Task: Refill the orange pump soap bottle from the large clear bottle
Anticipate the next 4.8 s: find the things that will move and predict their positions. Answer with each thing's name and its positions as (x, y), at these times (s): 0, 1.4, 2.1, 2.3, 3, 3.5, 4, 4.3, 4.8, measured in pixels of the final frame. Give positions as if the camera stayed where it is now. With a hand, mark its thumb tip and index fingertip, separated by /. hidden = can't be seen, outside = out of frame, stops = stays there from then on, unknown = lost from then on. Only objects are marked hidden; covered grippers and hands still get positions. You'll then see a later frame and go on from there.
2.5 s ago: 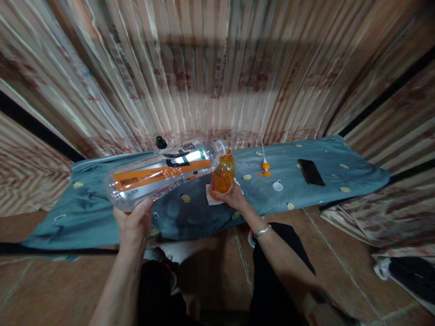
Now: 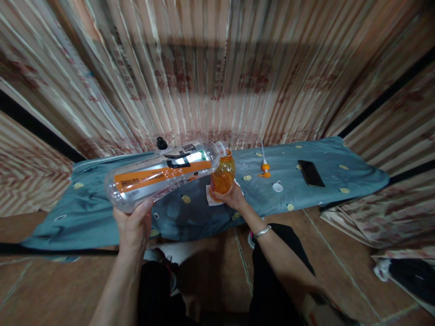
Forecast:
left hand: (157, 194)/(143, 185) (155, 196)/(142, 183) (155, 195)/(142, 187) (154, 194)/(140, 181) (155, 194)/(138, 177) stops

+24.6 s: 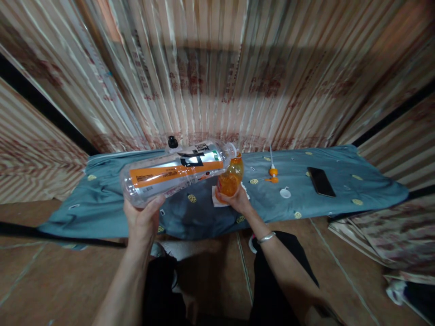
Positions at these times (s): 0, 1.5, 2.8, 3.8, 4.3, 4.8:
left hand: (166, 191)/(150, 173) (166, 191)/(152, 177) (166, 191)/(151, 184) (167, 192)/(151, 183) stops

